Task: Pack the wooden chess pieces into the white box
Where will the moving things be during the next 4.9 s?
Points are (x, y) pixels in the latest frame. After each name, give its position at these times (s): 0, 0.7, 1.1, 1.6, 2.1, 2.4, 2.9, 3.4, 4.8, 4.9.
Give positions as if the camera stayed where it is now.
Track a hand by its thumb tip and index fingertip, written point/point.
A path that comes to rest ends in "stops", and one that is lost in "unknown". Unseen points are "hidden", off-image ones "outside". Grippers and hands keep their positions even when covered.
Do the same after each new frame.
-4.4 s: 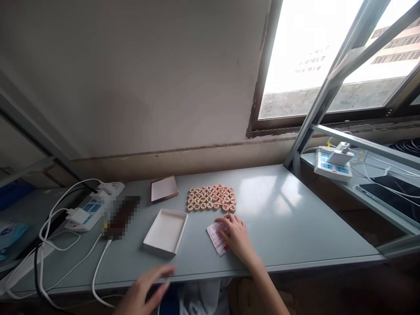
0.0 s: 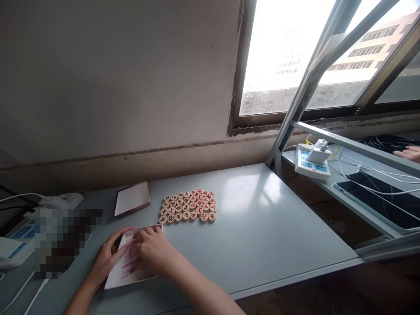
white open box: (133, 260) (118, 271) (92, 295) outside outside outside outside outside outside outside
folded red-printed chessboard sheet: (133, 259) (120, 267) (98, 286) outside outside stops
round wooden chess piece: (163, 220) (163, 220) (163, 220) (163, 220) (165, 217) (166, 215) (170, 211) (136, 242) (139, 236) (139, 235)
round wooden chess piece: (171, 219) (171, 219) (171, 219) (171, 219) (171, 219) (171, 219) (171, 219) (171, 219) (137, 246) (137, 245)
left hand: (130, 241)/(135, 229) (130, 242)/(134, 230) (124, 241)/(132, 232) (121, 240)/(128, 235) (125, 237)/(129, 234) (127, 227)/(126, 226) (131, 235)/(131, 234) (130, 241)/(134, 241) (132, 247)/(139, 236) (133, 246)/(139, 236)
right hand: (132, 262)/(134, 246) (142, 235)/(133, 228) (135, 251)/(132, 248) (135, 260)/(130, 250) (139, 234)/(140, 232) (154, 230)/(151, 224) (151, 222)/(153, 216) (129, 254)/(124, 252) (137, 250)/(130, 247) (136, 249)/(129, 245)

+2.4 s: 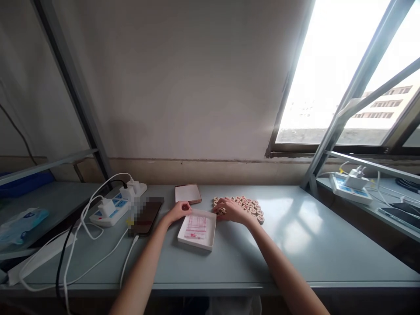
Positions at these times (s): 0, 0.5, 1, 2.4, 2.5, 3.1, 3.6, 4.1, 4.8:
white open box: (198, 230) (210, 228) (212, 235) (211, 237) (211, 237) (210, 234) (213, 233) (213, 235) (210, 233)
round wooden chess piece: (222, 211) (228, 205) (201, 226) (199, 223) (199, 223) hidden hidden hidden hidden
round wooden chess piece: (230, 212) (230, 212) (230, 212) (209, 225) (209, 224) (205, 225) (209, 224) (206, 224) (203, 223)
left hand: (193, 212)/(191, 212) (199, 218)/(196, 219) (200, 221)/(200, 224) (202, 227)/(202, 221) (203, 226)/(202, 221) (203, 226)/(202, 221) (203, 223)/(203, 222) (206, 227)/(204, 222) (204, 225)/(199, 222)
right hand: (218, 218)/(214, 212) (220, 207)/(219, 204) (204, 229)/(199, 227) (210, 227)/(204, 225) (210, 226)/(202, 223) (208, 226)/(205, 223) (209, 227)/(206, 226) (217, 215)/(218, 216) (223, 215)/(225, 212)

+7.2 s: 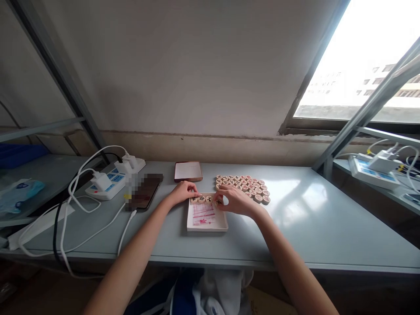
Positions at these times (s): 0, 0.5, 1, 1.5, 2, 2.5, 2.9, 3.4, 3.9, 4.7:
round wooden chess piece: hidden hidden hidden hidden hidden (235, 187) (232, 189) (229, 190) (194, 206) (195, 207)
left hand: (202, 196)/(197, 197) (201, 195)/(196, 196) (202, 195)/(197, 196) (210, 196)/(209, 193) (210, 198)/(210, 195) (211, 199)/(210, 195) (211, 198)/(210, 196) (207, 193)/(209, 192) (200, 194)/(200, 195) (201, 195)/(199, 197)
right hand: (219, 204)/(217, 202) (217, 198)/(216, 199) (215, 199)/(215, 198) (217, 197)/(219, 199) (235, 189)/(234, 187) (233, 188)/(234, 185) (227, 190)/(230, 188) (223, 190)/(224, 187) (196, 212)/(195, 211) (224, 189)/(219, 185)

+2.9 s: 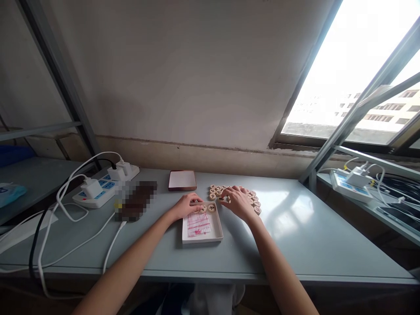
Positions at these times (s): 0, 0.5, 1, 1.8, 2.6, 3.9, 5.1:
round wooden chess piece: (225, 199) (222, 200) (187, 216) stops
round wooden chess piece: hidden hidden hidden hidden (216, 199) (196, 216) (195, 217)
left hand: (204, 207)/(204, 205) (201, 203)/(203, 202) (194, 204)/(194, 205) stops
right hand: (220, 200)/(223, 198) (216, 200)/(218, 197) (190, 222)/(188, 221) (217, 199)/(212, 195) (213, 197)/(214, 196) (201, 217)/(200, 219) (209, 200)/(207, 197)

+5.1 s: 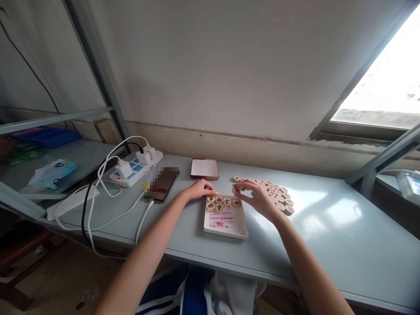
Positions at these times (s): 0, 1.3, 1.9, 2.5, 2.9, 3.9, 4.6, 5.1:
white open box: (225, 217) (226, 217) (227, 197) (225, 214) stops
round wooden chess piece: (236, 191) (225, 205) (225, 204) (226, 204) (229, 208) stops
round wooden chess piece: hidden hidden hidden hidden hidden (246, 195) (235, 207) (236, 207)
left hand: (218, 195)/(216, 196) (216, 191)/(215, 195) (222, 200)/(218, 194) (220, 202)/(221, 193) (221, 201)/(223, 192) (231, 203)/(228, 193) stops
right hand: (236, 193)/(233, 189) (227, 207)/(226, 211) unknown

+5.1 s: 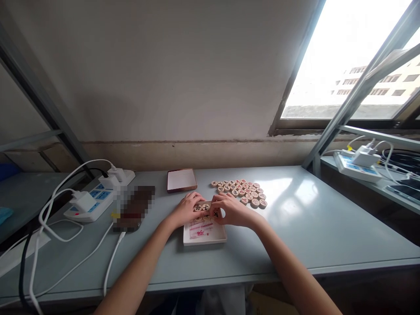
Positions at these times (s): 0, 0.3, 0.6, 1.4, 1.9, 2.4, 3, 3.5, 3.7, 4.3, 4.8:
round wooden chess piece: hidden hidden (236, 195) (193, 234) (189, 233) (189, 233) (189, 228) stops
left hand: (208, 213)/(208, 204) (207, 213)/(208, 205) (202, 205)/(204, 198) stops
right hand: (216, 218)/(214, 219) (225, 198)/(224, 194) (236, 195)/(236, 194) (194, 244)/(192, 231) (194, 238)/(195, 235) (195, 245)/(193, 240) (196, 244)/(191, 237) (197, 238)/(192, 233) (197, 235)/(192, 232) (198, 224)/(193, 222) (222, 190)/(217, 188)

